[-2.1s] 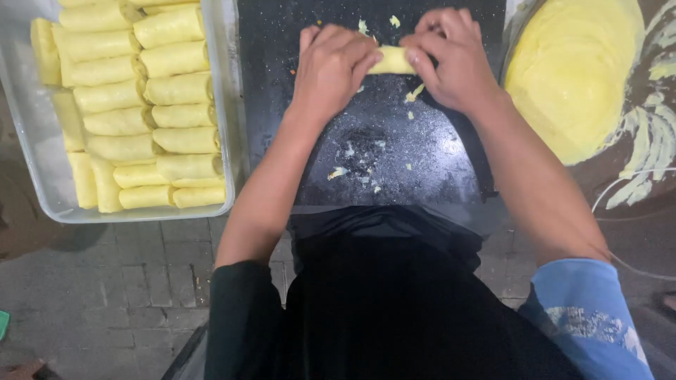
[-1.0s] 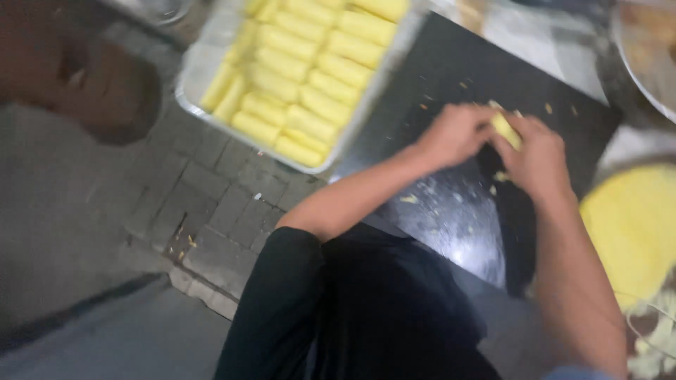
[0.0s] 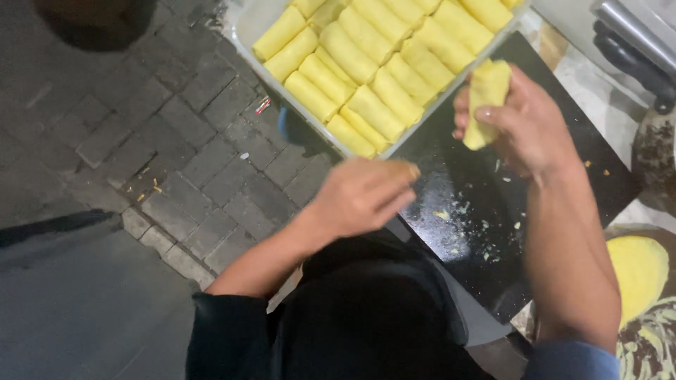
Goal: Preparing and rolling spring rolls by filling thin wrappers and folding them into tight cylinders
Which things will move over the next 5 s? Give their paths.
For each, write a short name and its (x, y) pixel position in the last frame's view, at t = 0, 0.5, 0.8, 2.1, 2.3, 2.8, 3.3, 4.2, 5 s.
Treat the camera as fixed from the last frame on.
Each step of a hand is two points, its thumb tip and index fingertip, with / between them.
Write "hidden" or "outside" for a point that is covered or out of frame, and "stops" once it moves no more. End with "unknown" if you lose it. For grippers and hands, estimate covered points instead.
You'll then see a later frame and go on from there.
yellow spring roll: (485, 103) (332, 49) (334, 57) (350, 79) stops
thin yellow wrapper: (632, 277) (632, 277) (632, 277) (632, 277) (632, 277) (619, 296) (618, 299) (624, 299) (625, 302)
left hand: (413, 192)/(416, 178) (310, 47)/(305, 27) (315, 44)/(312, 36) (322, 21)/(297, 49) (587, 211)/(575, 200) (626, 274)/(624, 267) (629, 274)/(627, 266) (607, 273)/(630, 269) (614, 299)/(644, 280)
right hand: (476, 112)/(468, 84) (325, 73)/(332, 16) (327, 85)/(334, 46) outside (662, 314)/(666, 306) (645, 291)/(648, 291) (638, 292)/(656, 285) (642, 304)/(643, 304) (636, 312)/(633, 293)

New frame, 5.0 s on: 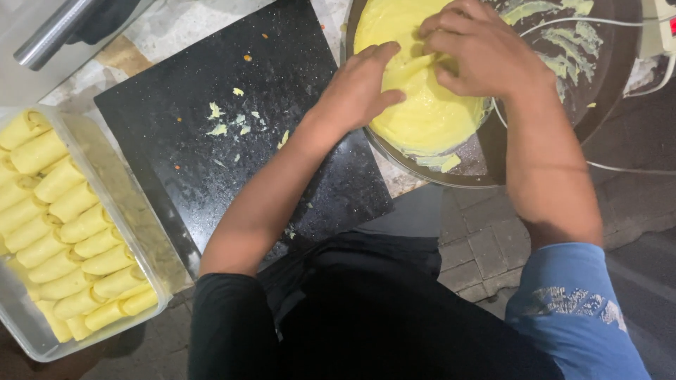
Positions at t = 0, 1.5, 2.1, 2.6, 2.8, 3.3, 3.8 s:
thin yellow wrapper: (423, 74) (459, 131) (269, 191) (270, 180) (264, 184) (278, 187) (278, 183)
left hand: (403, 97)/(397, 47) (403, 154)/(390, 147) (207, 191)/(213, 167) (204, 199)/(203, 186) (186, 211)/(186, 222) (221, 219)/(220, 232) (232, 222)/(226, 221)
right hand: (439, 67)/(420, 54) (513, 148)/(520, 133) (278, 187)/(263, 166) (290, 172)/(277, 158) (276, 178)/(263, 162) (220, 187)/(209, 182) (225, 178)/(229, 173)

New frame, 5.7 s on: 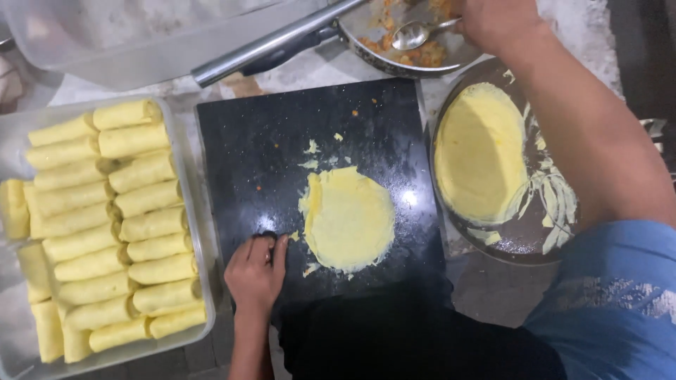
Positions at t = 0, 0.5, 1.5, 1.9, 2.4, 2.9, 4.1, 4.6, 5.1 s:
metal spoon: (425, 32) (470, 11) outside outside (431, 2) hidden (380, 236) (387, 248) (392, 245)
steel-handled pan of filling: (414, 28) (414, 28) (411, 6) (418, 8) (426, 35) stops
left hand: (285, 237)/(273, 249) (283, 237)/(275, 247) (284, 236)/(274, 251) (284, 236)/(274, 252) (284, 236)/(275, 250) (286, 235)/(276, 245) (346, 255)/(347, 244) (354, 260)/(344, 228) (356, 256)/(342, 230)
right hand: (459, 28)/(464, 18) (533, 39)/(494, 3) (495, 8)/outside (472, 16)/(452, 5) (483, 24)/(453, 11) (550, 91)/(549, 89) (417, 261)/(403, 250) (433, 261)/(413, 255) (437, 260)/(419, 254)

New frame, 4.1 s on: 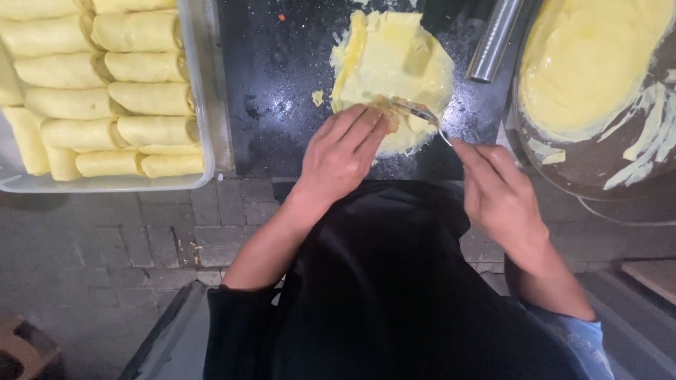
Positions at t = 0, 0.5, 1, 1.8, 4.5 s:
metal spoon: (431, 120) (434, 138) (441, 137) (439, 143) hidden
left hand: (384, 132)/(388, 120) (388, 145)/(388, 101) (393, 139)/(385, 101) (415, 142)/(416, 133) (417, 144)/(421, 96)
right hand: (469, 161)/(457, 143) (488, 165)/(466, 152) stops

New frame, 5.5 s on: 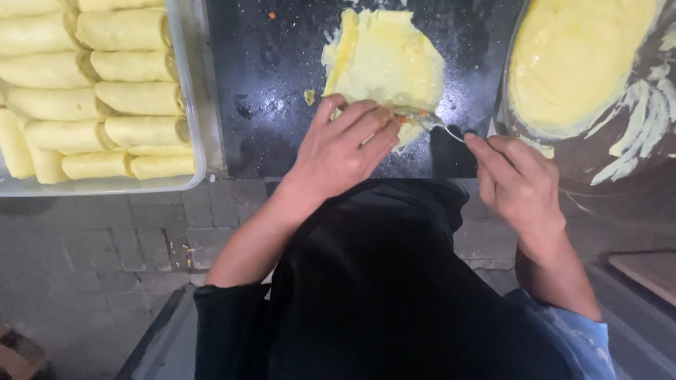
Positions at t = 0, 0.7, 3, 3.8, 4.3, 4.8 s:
left hand: (397, 131)/(397, 123) (404, 136)/(397, 124) (355, 147)/(363, 129) (383, 143)/(376, 138) (374, 139)/(369, 134) (365, 83)/(362, 72)
right hand: (488, 147)/(470, 139) (491, 157)/(477, 146) (479, 72)/(497, 52) (393, 146)/(402, 135) (401, 132)/(404, 129) (408, 89)/(416, 66)

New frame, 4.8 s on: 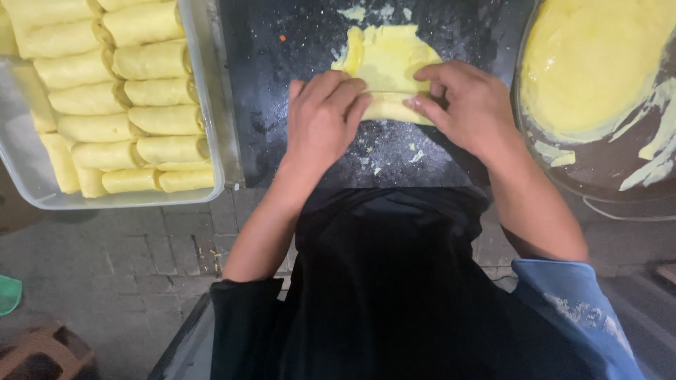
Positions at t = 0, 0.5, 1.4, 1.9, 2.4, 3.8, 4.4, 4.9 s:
thin yellow wrapper: (391, 80) (387, 79) (391, 78) (391, 78) (397, 68) (395, 49) (401, 51) (398, 103)
left hand: (367, 98)/(364, 87) (381, 120)/(381, 102) (367, 121)/(367, 113) (379, 130)/(381, 123) (384, 82)/(378, 40) (383, 49)/(376, 36) (387, 66)/(387, 46) (381, 116)/(380, 98)
right hand: (411, 101)/(418, 78) (387, 127)/(386, 99) (419, 120)/(420, 112) (404, 133)/(407, 119) (412, 67)/(425, 23) (412, 63)/(408, 44) (409, 71)/(411, 45) (412, 113)/(411, 90)

